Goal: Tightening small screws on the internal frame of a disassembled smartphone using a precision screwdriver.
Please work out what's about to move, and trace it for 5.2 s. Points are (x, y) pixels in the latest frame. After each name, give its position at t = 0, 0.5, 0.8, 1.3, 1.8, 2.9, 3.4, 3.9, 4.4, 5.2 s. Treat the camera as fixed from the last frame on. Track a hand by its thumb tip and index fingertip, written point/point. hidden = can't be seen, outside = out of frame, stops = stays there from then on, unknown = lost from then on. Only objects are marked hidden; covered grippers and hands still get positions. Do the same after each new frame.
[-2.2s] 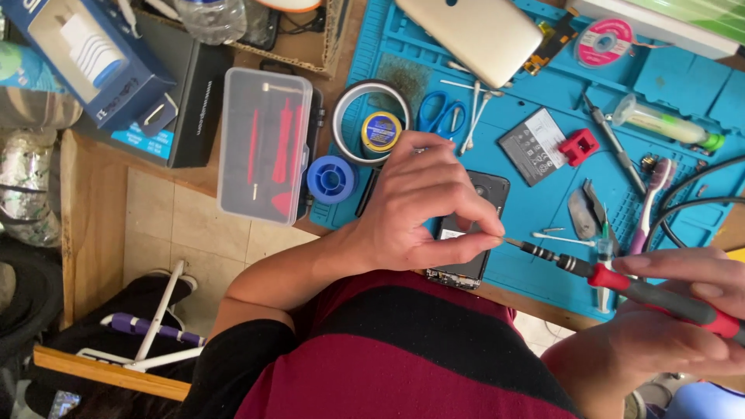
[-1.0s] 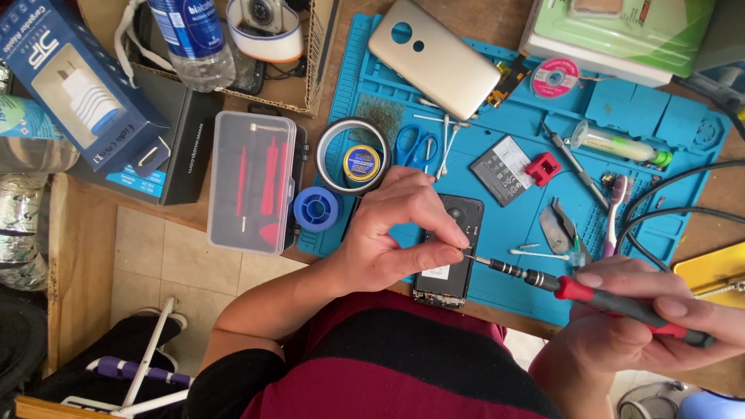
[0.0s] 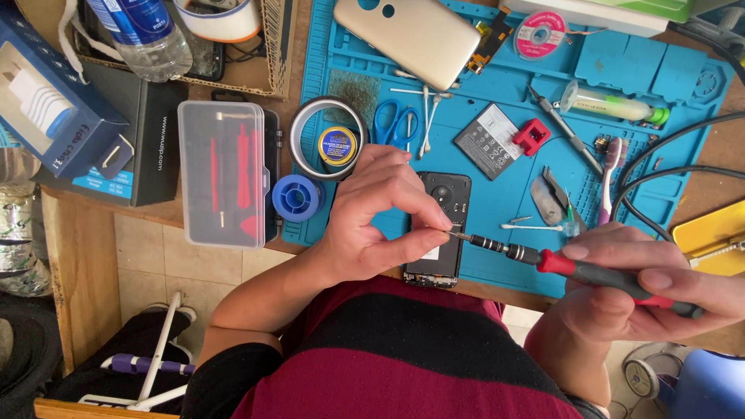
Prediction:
left hand: (448, 228)/(441, 226) (453, 238)/(448, 228) (453, 239)/(450, 228) (450, 234)/(447, 227) (453, 234)/(447, 229) (461, 234)/(455, 230) (459, 235)/(453, 233) (459, 237)/(455, 233) (460, 233)/(454, 231) (453, 228)/(446, 230)
right hand: (620, 304)/(642, 271) (622, 299)/(659, 288) (620, 297)/(663, 289) (619, 303)/(664, 291) (615, 303)/(663, 292) (622, 319)/(655, 286) (634, 304)/(646, 279) (626, 310)/(641, 288) (611, 333)/(611, 286) (596, 291)/(643, 272)

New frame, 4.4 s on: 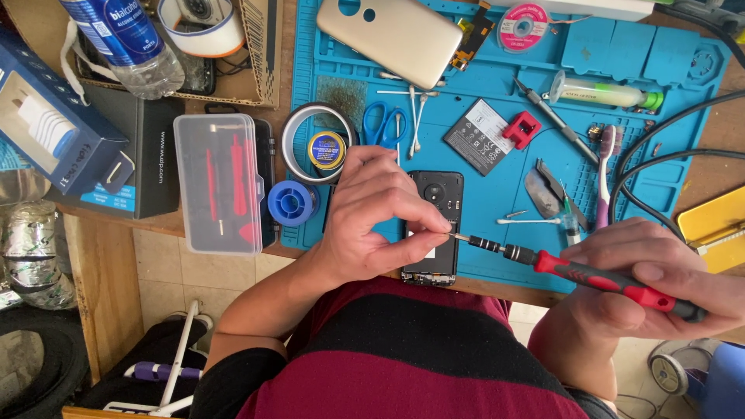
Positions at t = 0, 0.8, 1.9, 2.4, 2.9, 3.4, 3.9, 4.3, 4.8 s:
red and black precision screwdriver: (576, 271) (569, 262) (569, 263) (570, 263) (572, 262) (573, 262) (568, 255) (568, 260) (569, 262)
left hand: (447, 227)/(442, 225) (441, 223)/(433, 225) (442, 225)/(433, 227) (442, 228)/(437, 220) (441, 221)/(435, 222) (443, 228)/(433, 225) (439, 221)/(429, 222) (438, 224)/(435, 223) (432, 221)/(438, 221)
right hand: (610, 322)/(611, 275) (591, 280)/(639, 258) (606, 286)/(642, 258) (611, 286)/(644, 257) (609, 287)/(644, 260) (610, 285)/(634, 254) (585, 266)/(647, 262) (588, 275)/(649, 268) (589, 277)/(650, 269)

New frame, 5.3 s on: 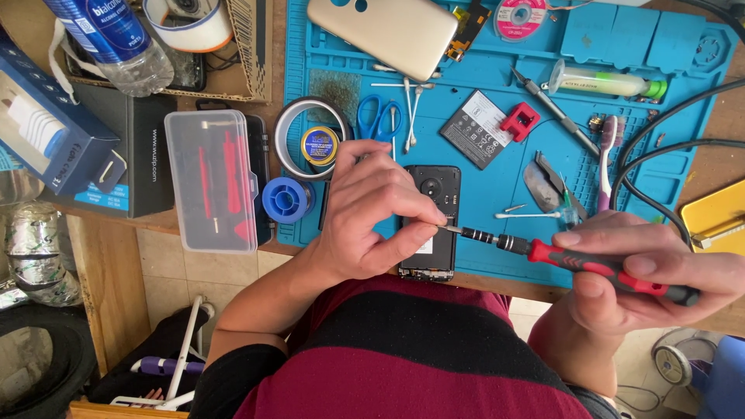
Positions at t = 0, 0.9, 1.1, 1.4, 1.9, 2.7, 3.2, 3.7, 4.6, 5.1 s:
red and black precision screwdriver: (569, 260) (570, 265) (571, 266) (567, 267) (570, 268) (571, 267) (567, 265) (566, 264) (590, 234) (584, 223)
left hand: (435, 215)/(435, 219) (440, 217)/(441, 214) (441, 215)/(442, 213) (440, 213)/(438, 219) (446, 226)/(434, 216) (441, 227)/(434, 229) (438, 228)/(431, 230) (438, 226)/(432, 228) (393, 217)/(395, 218) (379, 219)/(378, 215)
right hand: (583, 270)/(653, 270) (582, 273)/(650, 278) (579, 276)/(643, 281) (575, 289)/(632, 277) (584, 291)/(627, 273) (583, 288)/(646, 268) (603, 295)/(648, 262) (599, 285)/(642, 256) (617, 272)/(670, 256) (601, 244)/(705, 225)

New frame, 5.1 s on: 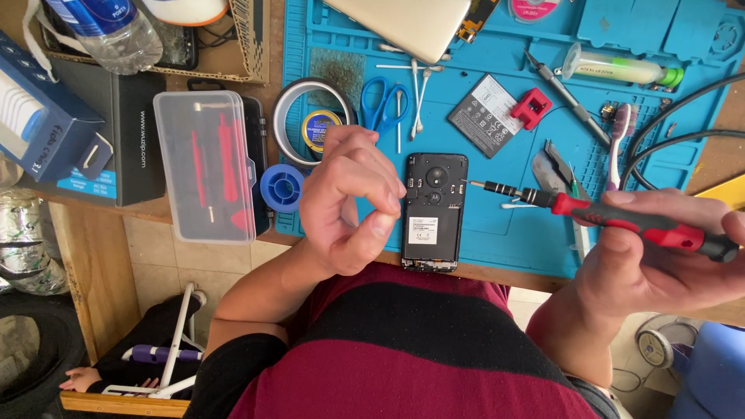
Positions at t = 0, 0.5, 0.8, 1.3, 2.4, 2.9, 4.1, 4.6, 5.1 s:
red and black precision screwdriver: (598, 214) (591, 211) (593, 209) (592, 208) (448, 168) (439, 172) (450, 184) (436, 184) (444, 181)
left hand: (389, 210)/(387, 206) (408, 209)/(370, 219) (411, 211)/(375, 221) (386, 221)/(390, 214) (416, 235)/(392, 238) (405, 233)/(384, 240) stops
right hand: (615, 236)/(728, 217) (608, 228)/(720, 213) (613, 224)/(730, 215) (615, 218)/(721, 209) (467, 175)/(505, 162) (459, 179)/(494, 168) (461, 200)/(505, 193) (448, 191)/(488, 185) (452, 188)/(507, 188)

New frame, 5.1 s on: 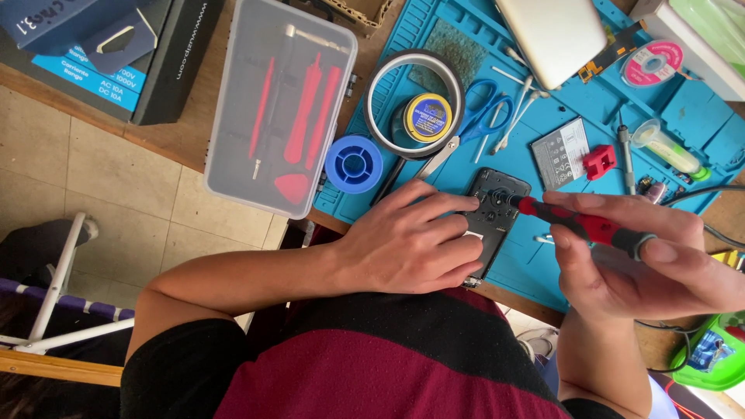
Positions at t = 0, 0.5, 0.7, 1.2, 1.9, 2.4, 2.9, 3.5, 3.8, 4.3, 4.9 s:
red and black precision screwdriver: (566, 218) (628, 237) (620, 233) (627, 251) (616, 271) (614, 274) (612, 277) (612, 279) (612, 277) (607, 279) (603, 292)
left hand: (483, 256)/(457, 252) (483, 243)/(484, 213) (486, 241)/(488, 202) (483, 239)/(490, 199) (469, 231)/(467, 225) (470, 233)/(465, 221) stops
right hand: (561, 224)/(664, 253) (706, 249)/(701, 219) (680, 244)/(727, 219) (697, 272)/(706, 251) (674, 302)/(692, 295) (676, 304)/(682, 304) (673, 308)/(683, 303) (669, 312)/(682, 302) (671, 311)/(677, 306) (664, 316)/(660, 309) (653, 332)/(682, 312)

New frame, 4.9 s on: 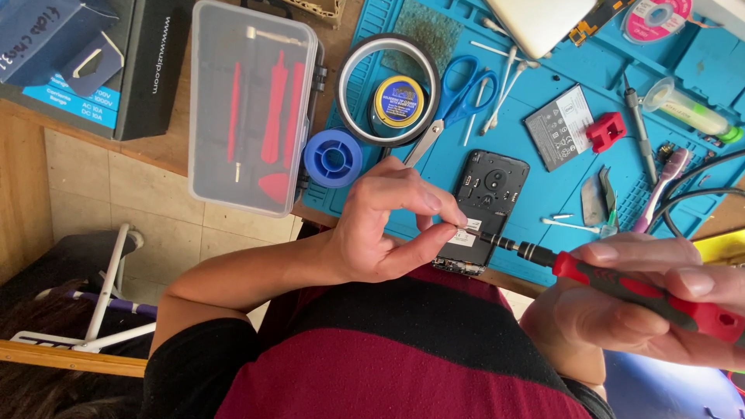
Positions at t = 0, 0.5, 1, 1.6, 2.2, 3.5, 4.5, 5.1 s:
red and black precision screwdriver: (602, 279) (601, 290) (594, 293) (593, 295) (596, 296) (600, 292) (593, 299) (602, 296)
left hand: (451, 224)/(433, 211) (453, 225)/(431, 213) (447, 231)/(427, 216) (452, 234)/(432, 223) (455, 228)/(440, 221) (458, 231)/(460, 220) (455, 225)/(464, 219) (461, 227)/(458, 215)
right hand: (656, 322)/(692, 299) (644, 334)/(676, 292) (633, 335)/(693, 296) (636, 341)/outside (636, 336)/(719, 317) (652, 336)/(667, 294) (626, 346)/outside (654, 346)/(699, 317)

